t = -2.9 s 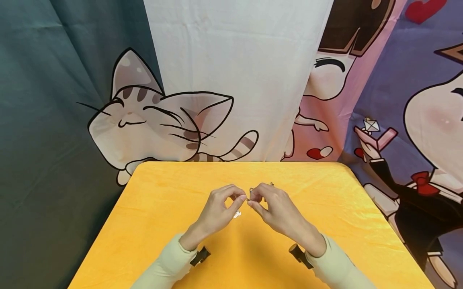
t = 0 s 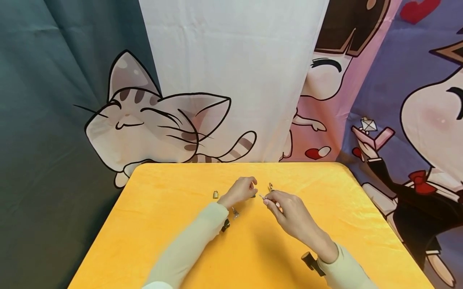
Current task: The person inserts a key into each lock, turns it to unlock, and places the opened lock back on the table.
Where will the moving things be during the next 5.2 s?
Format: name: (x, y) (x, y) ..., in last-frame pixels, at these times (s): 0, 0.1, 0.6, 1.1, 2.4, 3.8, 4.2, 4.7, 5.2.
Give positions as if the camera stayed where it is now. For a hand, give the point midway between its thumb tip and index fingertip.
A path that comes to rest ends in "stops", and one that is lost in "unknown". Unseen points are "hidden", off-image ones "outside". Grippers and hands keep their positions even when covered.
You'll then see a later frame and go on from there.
small blue padlock: hidden hidden hidden hidden (259, 192) (254, 171) (247, 172) (241, 169) (237, 177)
small keys on a ring: (263, 197) (263, 197) (262, 199) (260, 200) (262, 199) (263, 190) (261, 189) (258, 189) (251, 189)
left hand: (256, 188) (256, 188) (255, 192) (254, 196) (259, 194) (256, 174) (249, 174) (243, 172) (237, 178)
right hand: (264, 204) (264, 205) (263, 205) (262, 206) (263, 205) (264, 197) (262, 196) (259, 195) (251, 195)

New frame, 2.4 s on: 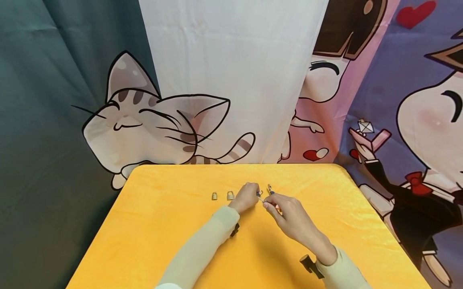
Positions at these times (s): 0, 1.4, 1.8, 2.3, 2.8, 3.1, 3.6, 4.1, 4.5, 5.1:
small blue padlock: (258, 193) (253, 173) (246, 173) (241, 171) (237, 178) (236, 180) (237, 183) (241, 185) (243, 186) (244, 189)
small keys on a ring: (262, 201) (263, 191) (261, 191) (258, 190) (251, 190) (247, 191) (244, 192) (246, 193) (248, 193) hidden
left hand: (258, 196) (256, 175) (248, 175) (243, 173) (237, 179) (235, 181) (237, 183) (239, 185) (242, 187) (244, 190)
right hand: (263, 207) (264, 198) (262, 197) (259, 196) (251, 197) (247, 197) stops

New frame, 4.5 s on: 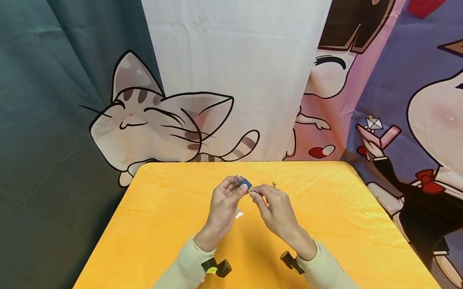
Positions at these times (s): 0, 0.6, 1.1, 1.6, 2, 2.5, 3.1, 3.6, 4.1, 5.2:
small blue padlock: (245, 184) (246, 186) (246, 185) (245, 184) (245, 185) (245, 185) (244, 186) (244, 187) (244, 189) (247, 195)
small keys on a ring: (250, 191) hidden hidden (249, 192) hidden hidden hidden (250, 195) (247, 202) hidden
left hand: (245, 185) (246, 188) (247, 187) (246, 187) (247, 188) (248, 189) (247, 190) (247, 190) (247, 194) (249, 199)

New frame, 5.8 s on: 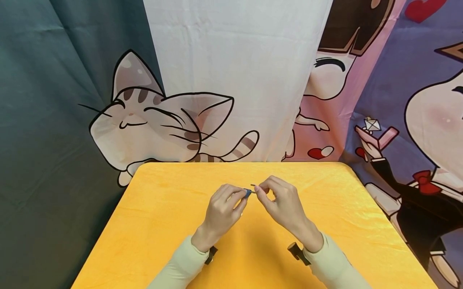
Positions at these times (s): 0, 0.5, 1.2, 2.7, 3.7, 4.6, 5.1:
small blue padlock: (248, 193) (248, 192) (246, 191) (259, 190) stops
small keys on a ring: hidden hidden (247, 206) hidden hidden (259, 199) (259, 199)
left hand: (247, 196) (246, 196) (248, 195) (260, 193) (258, 191) (249, 181) (237, 184)
right hand: (257, 192) (260, 194) (268, 187) (259, 214) (262, 212) (266, 198) (261, 191)

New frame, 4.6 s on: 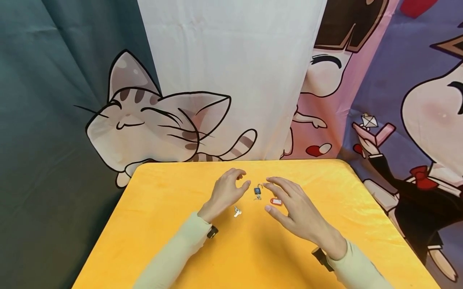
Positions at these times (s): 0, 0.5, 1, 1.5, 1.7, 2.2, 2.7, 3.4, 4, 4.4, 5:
bunch of shiny silver keys: (237, 212) (237, 212) (237, 212) (237, 212) (237, 212) (237, 212) (235, 212) (236, 213) (235, 210) (236, 207) (243, 194)
left hand: (247, 179) (235, 182) (229, 186) (222, 186) (221, 186) (220, 188) (222, 189) stops
right hand: (264, 197) (259, 189) (248, 187) (237, 193) (236, 196) (235, 207) (236, 213) (235, 212) (236, 213) (237, 208) (245, 196)

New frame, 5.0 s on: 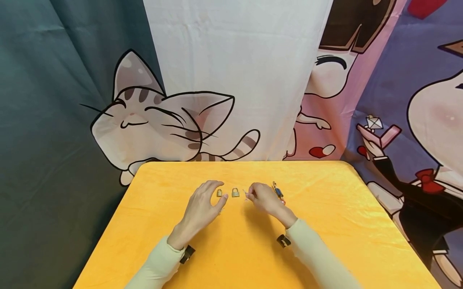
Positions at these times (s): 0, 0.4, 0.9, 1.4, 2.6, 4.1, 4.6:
bunch of shiny silver keys: (246, 194) (250, 189) (250, 188) (248, 194) (246, 197) (260, 194) (266, 195)
left hand: (225, 191) (225, 190) (231, 189) (240, 192) (243, 195) (235, 182) (238, 182)
right hand: (248, 197) (252, 191) (253, 191) (250, 197) (243, 200) (260, 203) (266, 203)

